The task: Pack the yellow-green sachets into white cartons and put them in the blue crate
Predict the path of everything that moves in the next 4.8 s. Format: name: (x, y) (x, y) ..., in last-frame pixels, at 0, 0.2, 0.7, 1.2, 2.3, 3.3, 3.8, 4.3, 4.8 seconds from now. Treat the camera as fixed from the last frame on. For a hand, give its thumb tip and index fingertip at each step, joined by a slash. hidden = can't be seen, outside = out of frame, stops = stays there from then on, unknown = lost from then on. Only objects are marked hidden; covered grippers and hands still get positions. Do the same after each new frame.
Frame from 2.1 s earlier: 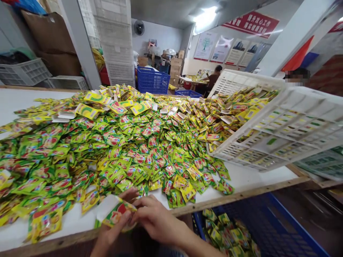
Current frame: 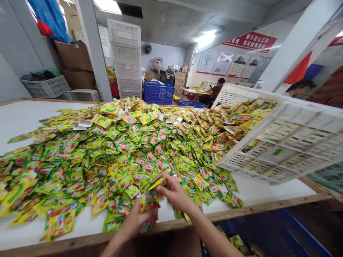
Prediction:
small yellow-green carton with white flap: (149, 211) (150, 214) (149, 218) (153, 212) (150, 211) (151, 208) (149, 208) (149, 213) (150, 211)
bunch of yellow-green sachets: (157, 183) (154, 191) (155, 194) (159, 199) hidden hidden hidden hidden hidden
left hand: (158, 207)/(156, 204) (160, 212)/(159, 210) (161, 213)/(158, 211) (163, 214)/(160, 213) (157, 209)/(155, 200) (153, 211)/(150, 198) (146, 211)/(148, 206) (146, 210)/(150, 205) (146, 208)/(148, 205)
right hand: (156, 187)/(156, 184) (158, 194)/(153, 192) (153, 200)/(154, 191) (156, 202)/(155, 192) (153, 206)/(153, 205) (151, 211)/(151, 203) (155, 205)/(150, 207) stops

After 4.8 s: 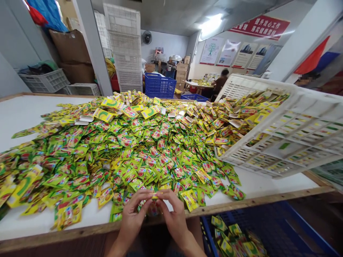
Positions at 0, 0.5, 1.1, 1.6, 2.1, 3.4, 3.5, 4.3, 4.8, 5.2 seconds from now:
small yellow-green carton with white flap: (154, 203) (155, 199) (163, 196) hidden hidden hidden hidden hidden hidden hidden
small yellow-green carton with white flap: hidden hidden hidden hidden hidden (139, 199) (139, 200) (143, 200) (162, 200) (159, 199)
bunch of yellow-green sachets: (189, 200) (189, 200) (189, 200) (189, 200) (189, 200) (198, 190) (195, 195) (189, 198) (185, 182) (183, 186)
left hand: (150, 200)/(153, 198) (154, 198)/(151, 187) (162, 194)/(153, 176) (155, 198)/(154, 189) (154, 197)/(153, 190) (144, 194)/(143, 185) (145, 194)/(143, 185) (150, 196)/(150, 191) (168, 199)/(169, 191) (165, 194)/(166, 185)
right hand: (160, 200)/(156, 198) (160, 203)/(159, 188) (172, 199)/(175, 180) (213, 161)/(212, 155) unknown

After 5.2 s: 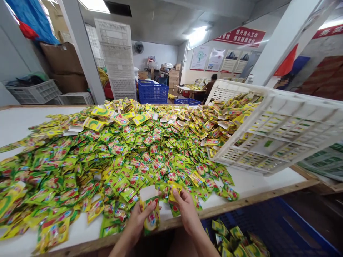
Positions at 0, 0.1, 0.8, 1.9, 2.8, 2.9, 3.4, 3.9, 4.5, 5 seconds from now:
bunch of yellow-green sachets: (175, 192) (175, 193) (168, 197) (159, 198) (155, 197) (155, 196) (154, 197) hidden hidden hidden
left hand: (156, 202)/(158, 192) (157, 202)/(159, 192) (163, 204)/(164, 196) (169, 212)/(165, 211) (166, 215)/(161, 205) (166, 215)/(161, 205) (165, 212)/(162, 205) unknown
right hand: (173, 189)/(170, 191) (172, 190)/(169, 193) (174, 191)/(165, 194) (162, 203)/(157, 199) (155, 200)/(156, 198) (157, 201)/(157, 196) (156, 198)/(158, 194) (154, 207)/(155, 212) (158, 206)/(153, 199) (158, 204)/(154, 195)

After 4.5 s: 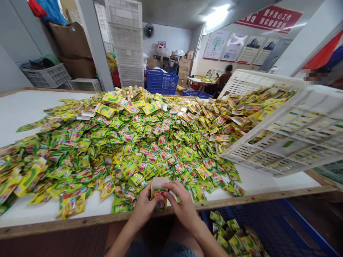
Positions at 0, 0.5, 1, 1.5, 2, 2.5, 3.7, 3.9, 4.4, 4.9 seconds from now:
small yellow-green carton with white flap: hidden hidden hidden hidden hidden (210, 128) (154, 180) (153, 185) (142, 192) (137, 196)
bunch of yellow-green sachets: hidden hidden (203, 171) (203, 171) (203, 171) (203, 171) (203, 171) (203, 171) (203, 172) (212, 170)
left hand: (163, 194)/(161, 183) (156, 194)/(156, 190) (156, 193)/(158, 190) (157, 194)/(161, 192) (151, 190)/(153, 186) (151, 195)/(153, 190) (156, 192)/(145, 173) (159, 193)/(147, 172) (148, 190)/(147, 181) (144, 193)/(143, 183)
right hand: (167, 192)/(162, 186) (167, 190)/(164, 183) (163, 195)/(161, 192) (165, 195)/(162, 192) (215, 185)/(213, 183) (205, 126)/(212, 124) (162, 181)/(161, 176) (156, 192)/(158, 187) (203, 170)/(208, 171) (212, 168)/(211, 168)

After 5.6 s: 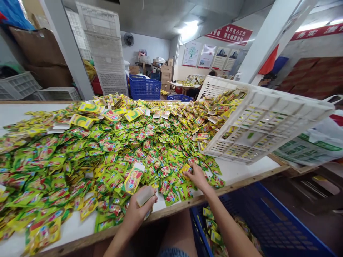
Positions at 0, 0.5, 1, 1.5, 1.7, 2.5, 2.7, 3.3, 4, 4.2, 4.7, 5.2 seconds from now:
small yellow-green carton with white flap: (145, 200) (147, 201) (145, 202) (142, 205) (144, 200) (146, 201) (146, 203) (146, 207) (146, 203) (180, 203) hidden hidden
small yellow-green carton with white flap: (134, 178) (134, 178) (134, 178) (134, 178) (134, 178) (134, 178) (134, 178) (134, 178) (134, 178) (134, 178) (120, 176) (63, 206)
bunch of yellow-green sachets: (186, 171) (152, 179) (141, 192) hidden hidden hidden hidden hidden hidden hidden hidden hidden
left hand: (156, 196)/(156, 193) (161, 196)/(158, 197) (156, 200)/(151, 196) (155, 202)/(155, 193) (153, 203)/(152, 186) (146, 204)/(139, 188) (145, 204)/(146, 201) (142, 203)/(144, 198) (143, 208)/(147, 201) (137, 203)/(137, 187) (125, 182)/(111, 168) (68, 201)/(61, 194)
right hand: (185, 172)/(188, 167) (155, 185)/(152, 179) (154, 192)/(141, 193) (144, 197)/(144, 198) (145, 202)/(146, 203) (154, 199)/(149, 196) (154, 197)/(149, 193) (150, 203)/(147, 199) (154, 204)/(149, 201) (185, 199)/(181, 195) (166, 199)/(162, 196) (93, 192)/(90, 183)

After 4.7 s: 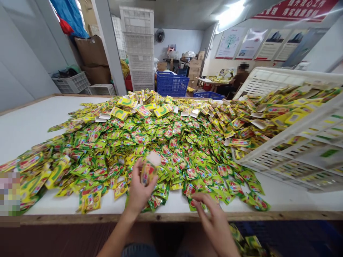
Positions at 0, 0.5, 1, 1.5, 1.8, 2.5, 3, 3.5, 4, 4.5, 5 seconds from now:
small yellow-green carton with white flap: (150, 168) (105, 184) (125, 188) (153, 193) (154, 194) (153, 196) (155, 197) (170, 197) (169, 204) (171, 199) (168, 198)
bunch of yellow-green sachets: hidden hidden (161, 148) (195, 160) (205, 159) (201, 164) (200, 169) (190, 174) (172, 190) hidden hidden
left hand: (154, 176)/(142, 159) (109, 181)/(104, 173) (128, 187)/(120, 175) (161, 191)/(160, 185) (163, 193)/(161, 183) (163, 196)/(160, 182) (162, 197)/(161, 186) (180, 196)/(178, 196) (184, 205)/(180, 204) (180, 206)/(176, 192) (176, 203)/(173, 192)
right hand: (194, 204)/(190, 200) (125, 177)/(123, 168) (163, 151)/(162, 144) (201, 160)/(200, 158) (209, 161)/(210, 159) (198, 160)/(201, 158) (196, 164)/(199, 165) (190, 176)/(192, 169) (180, 189)/(171, 189) (173, 196)/(172, 198) (171, 199)/(170, 194)

